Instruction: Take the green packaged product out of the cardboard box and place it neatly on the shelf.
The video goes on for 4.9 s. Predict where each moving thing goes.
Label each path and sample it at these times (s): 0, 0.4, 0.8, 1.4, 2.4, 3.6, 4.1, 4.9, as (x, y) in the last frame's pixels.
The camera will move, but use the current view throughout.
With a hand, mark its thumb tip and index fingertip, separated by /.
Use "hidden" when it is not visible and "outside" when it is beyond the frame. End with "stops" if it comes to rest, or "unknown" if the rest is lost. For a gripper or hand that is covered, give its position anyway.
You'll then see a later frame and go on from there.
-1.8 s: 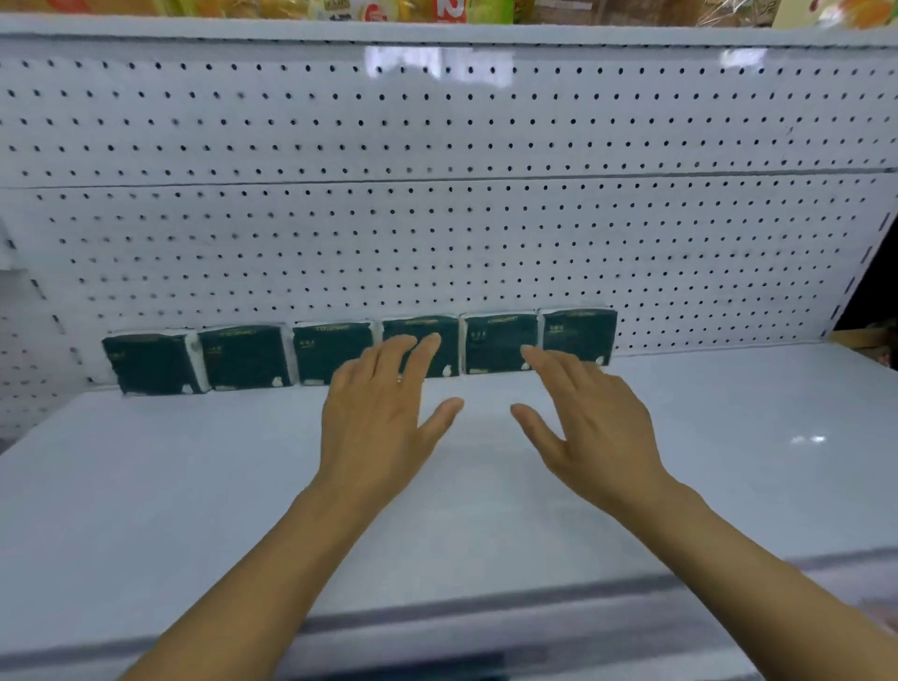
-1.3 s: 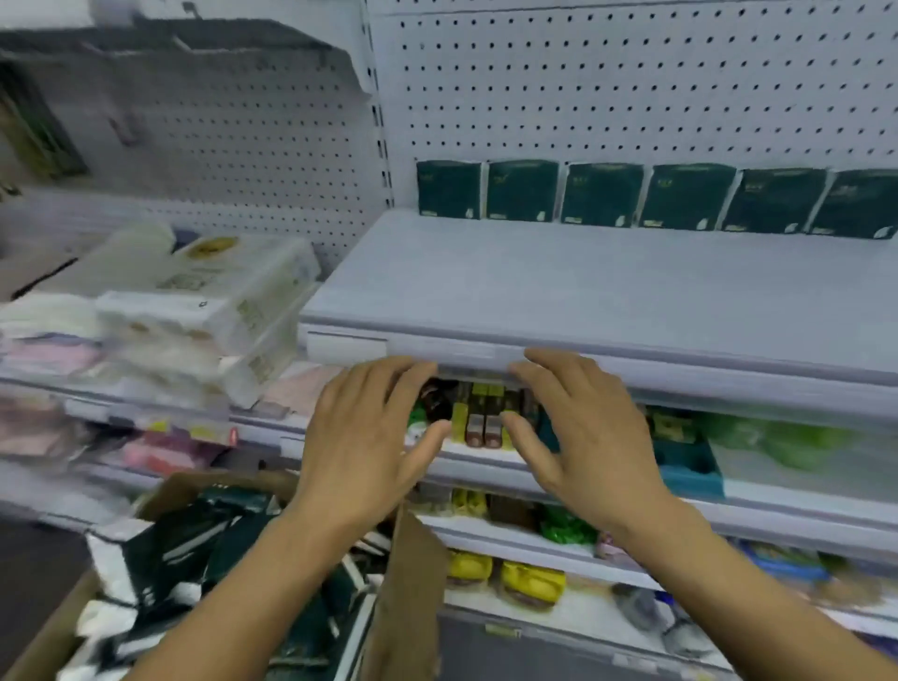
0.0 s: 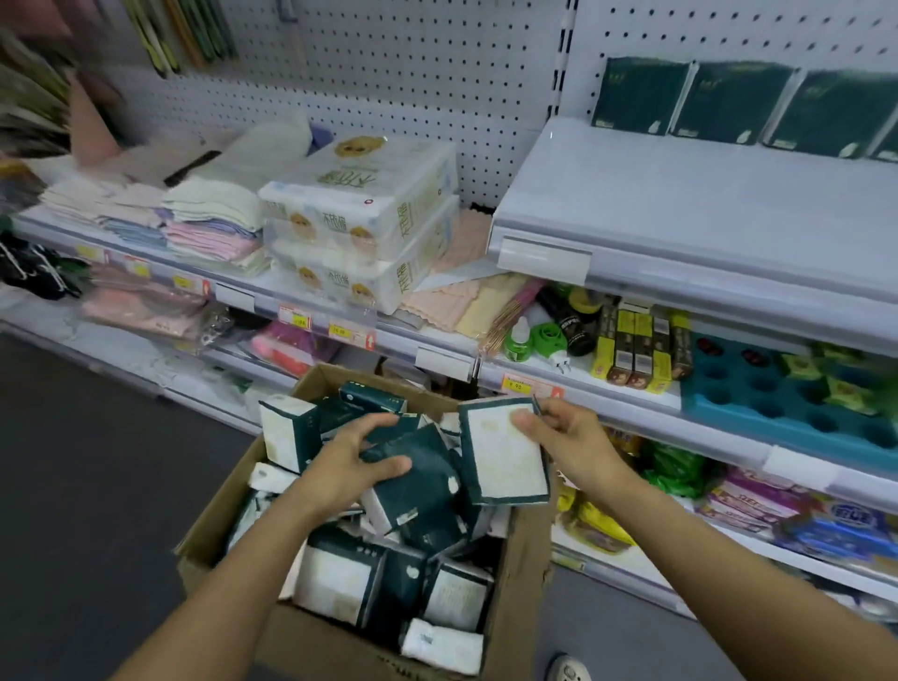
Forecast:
green tissue pack: (504, 451) (535, 363) (560, 287) (662, 147) (630, 114) (634, 111) (631, 116) (634, 108)
green tissue pack: (413, 479) (461, 395) (486, 332) (576, 146) (576, 138) (733, 124) (728, 118) (737, 111)
left hand: (414, 461)/(408, 426) (448, 360)/(471, 343) (504, 258)/(508, 281) (602, 135)/(591, 116) (576, 110)/(535, 82) (650, 105)/(604, 54) (634, 102)/(605, 55) (613, 163)/(585, 114)
right hand: (514, 414)/(513, 416) (543, 335)/(566, 319) (561, 330)/(547, 324) (655, 164)/(659, 161) (665, 90)/(685, 65) (759, 121)/(786, 105) (764, 107)/(786, 95) (690, 175)/(705, 135)

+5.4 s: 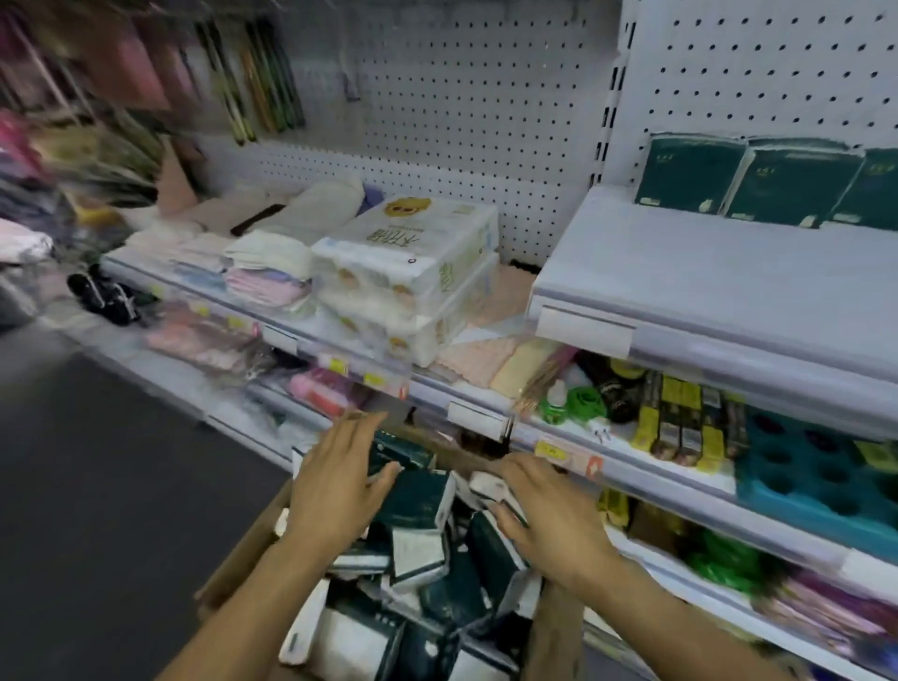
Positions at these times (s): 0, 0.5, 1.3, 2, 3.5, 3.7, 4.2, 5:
green tissue pack: (417, 498) (412, 498) (467, 479) (688, 336) outside outside outside outside
green tissue pack: hidden (326, 474) (387, 460) (596, 333) (775, 225) (882, 224) outside outside
left hand: (397, 462)/(383, 415) (356, 457)/(329, 429) (376, 439)/(387, 432) (652, 297)/(648, 304) (820, 169)/(786, 155) outside/(890, 139) outside outside
right hand: (490, 504)/(488, 477) (437, 489)/(459, 501) (487, 486)/(484, 459) (698, 381)/(707, 363) outside outside outside outside

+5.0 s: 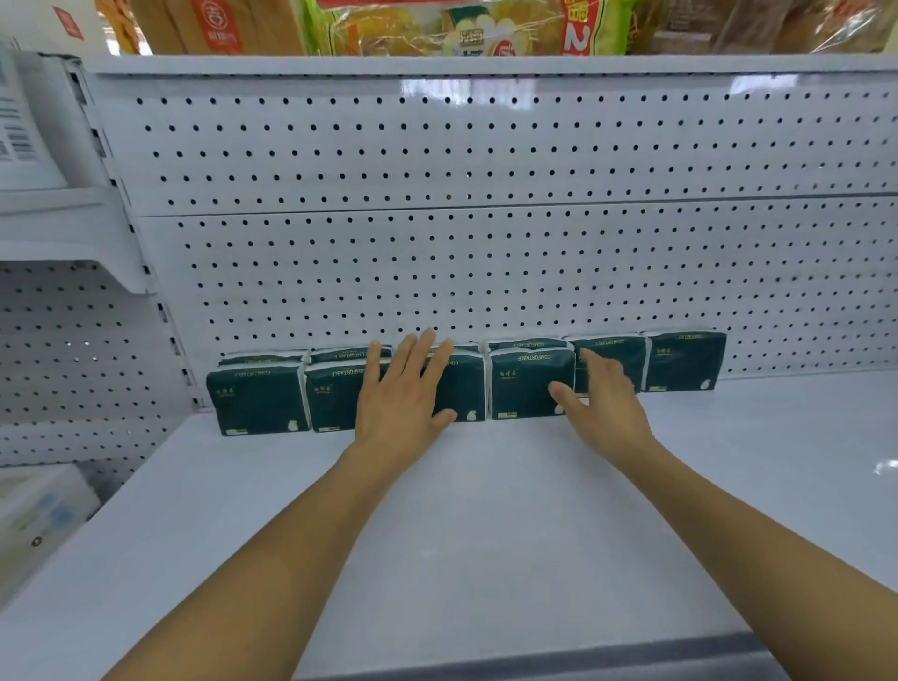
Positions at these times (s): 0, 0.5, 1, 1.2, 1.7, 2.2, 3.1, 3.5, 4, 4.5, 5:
green tissue pack: hidden hidden hidden hidden hidden outside (448, 643) (685, 481) (660, 382) (645, 375) (781, 341)
green tissue pack: hidden hidden hidden hidden hidden outside outside (597, 458) (582, 404) (579, 401) (676, 370)
left hand: (455, 399)/(444, 330) (264, 677)/(238, 559) outside outside outside outside (313, 553)/(368, 579) (637, 446)/(585, 450) (562, 402)/(515, 339) (561, 398)/(511, 349) (593, 341)/(605, 351)
right hand: (556, 384)/(586, 352) (376, 668)/(402, 564) outside outside unknown

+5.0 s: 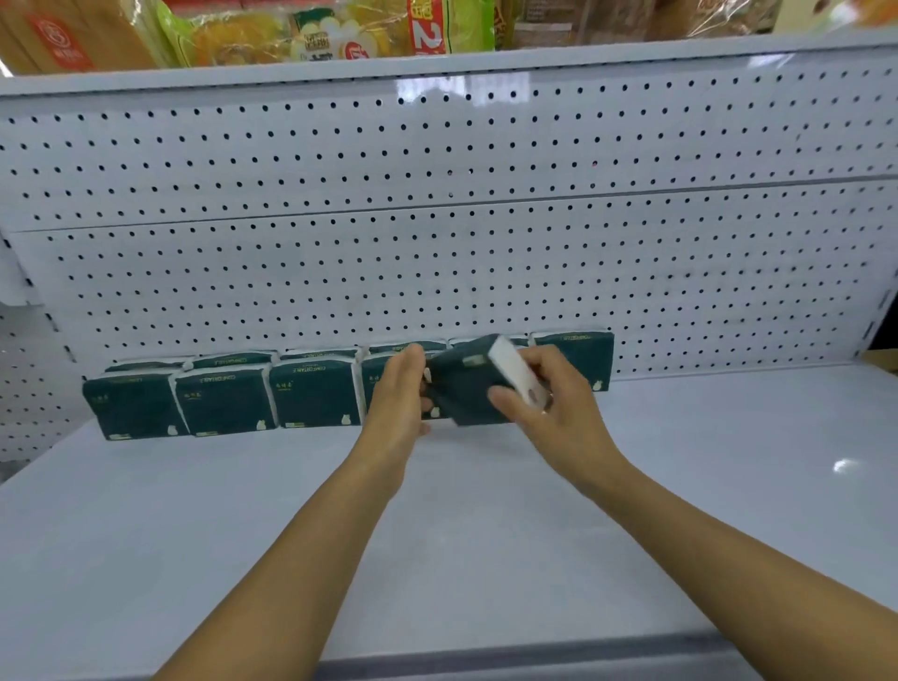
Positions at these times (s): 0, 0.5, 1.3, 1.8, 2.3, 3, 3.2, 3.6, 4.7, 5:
green tissue pack: (484, 345) (484, 345) (510, 374) (505, 374) (505, 376) (497, 379) stops
green tissue pack: (481, 379) (576, 411) (611, 384) (575, 377) stops
left hand: (419, 348)/(438, 358) (512, 379)/(500, 366) (511, 385)/(496, 334) (499, 387)/(500, 328) (508, 402)/(499, 336) outside/(78, 639) outside outside outside outside
right hand: (492, 389)/(508, 369) (602, 405)/(603, 402) (610, 380)/(607, 360) (584, 363)/(585, 337) (573, 387)/(582, 336) outside/(245, 591) outside outside outside outside

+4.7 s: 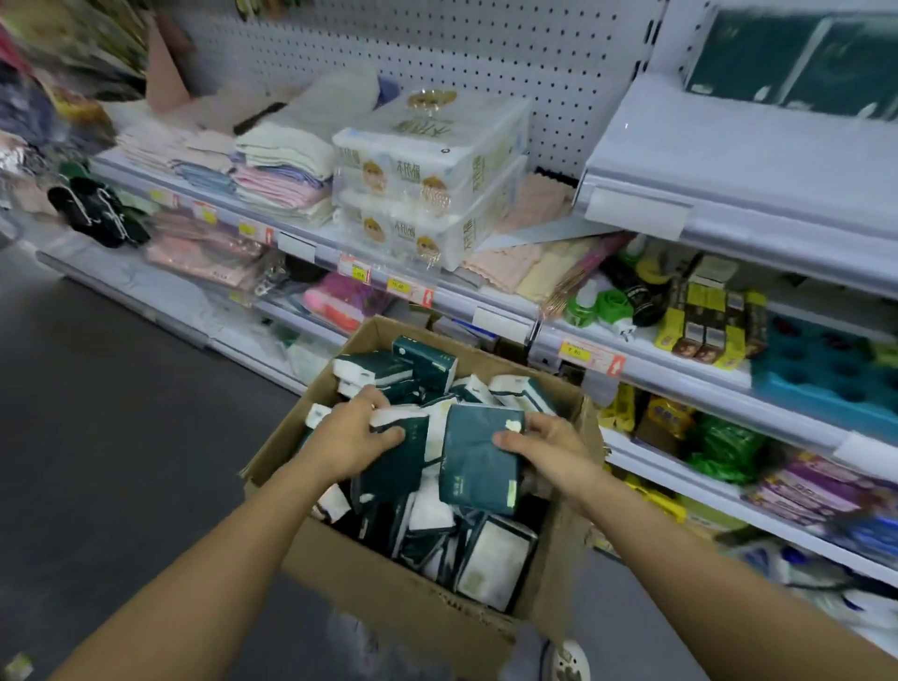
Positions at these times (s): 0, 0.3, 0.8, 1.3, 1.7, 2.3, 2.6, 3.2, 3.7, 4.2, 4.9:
green tissue pack: (481, 456) (571, 384) (833, 165) outside (810, 22) outside outside (765, 55) (761, 59) (751, 59) (751, 59)
green tissue pack: (394, 452) (466, 402) (619, 253) (665, 122) (672, 113) (688, 101) (774, 86) (865, 79) (866, 75) (856, 73) (856, 73)
left hand: (403, 431)/(391, 411) (457, 358)/(480, 335) (641, 168)/(660, 147) (663, 39)/(655, 24) (660, 44)/(648, 38) (675, 37)/(648, 33) (747, 51)/(736, 25) (748, 97)/(731, 2) (749, 91)/(725, 2) (795, 86)/(762, 36) (410, 411)/(388, 374)
right hand: (491, 439)/(501, 438) (573, 351)/(567, 355) (758, 215)/(745, 213) (859, 109)/(888, 114) (786, 79)/(800, 79) (816, 43)/(833, 55) (803, 85)/(805, 82) (888, 83)/outside (893, 78)/outside (881, 102)/(896, 71) (489, 426)/(486, 400)

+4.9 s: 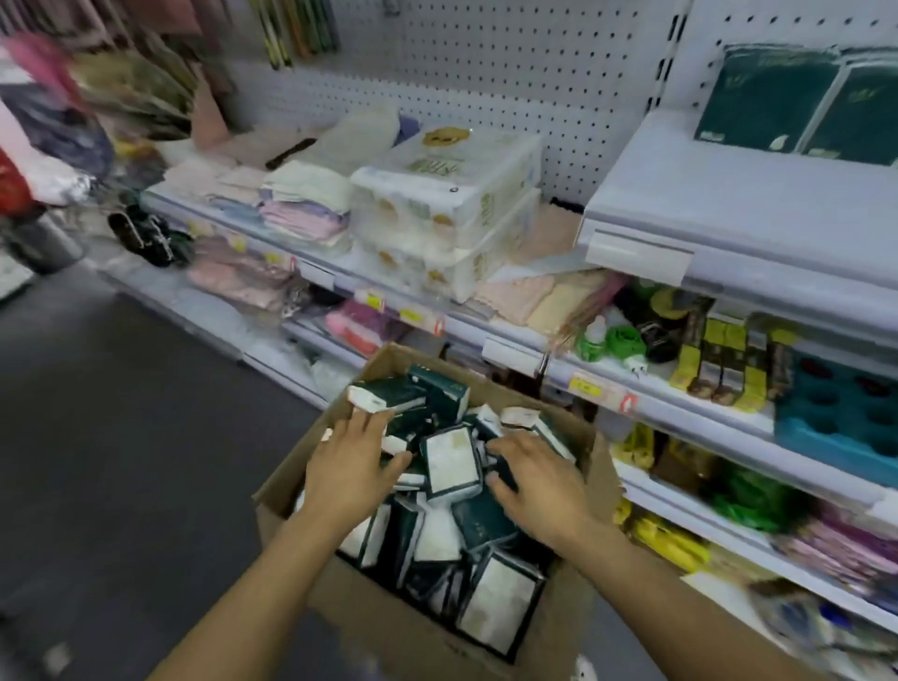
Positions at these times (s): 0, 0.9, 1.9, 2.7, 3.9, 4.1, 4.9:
green tissue pack: (452, 462) (455, 445) (689, 293) outside outside outside outside
green tissue pack: hidden (371, 518) (612, 294) (812, 141) outside outside outside
left hand: (408, 447)/(390, 408) (360, 505)/(344, 450) (704, 255)/(655, 274) (825, 99)/(765, 45) outside outside outside
right hand: (486, 466)/(486, 438) (457, 455)/(455, 428) (773, 197)/(677, 252) outside outside outside outside

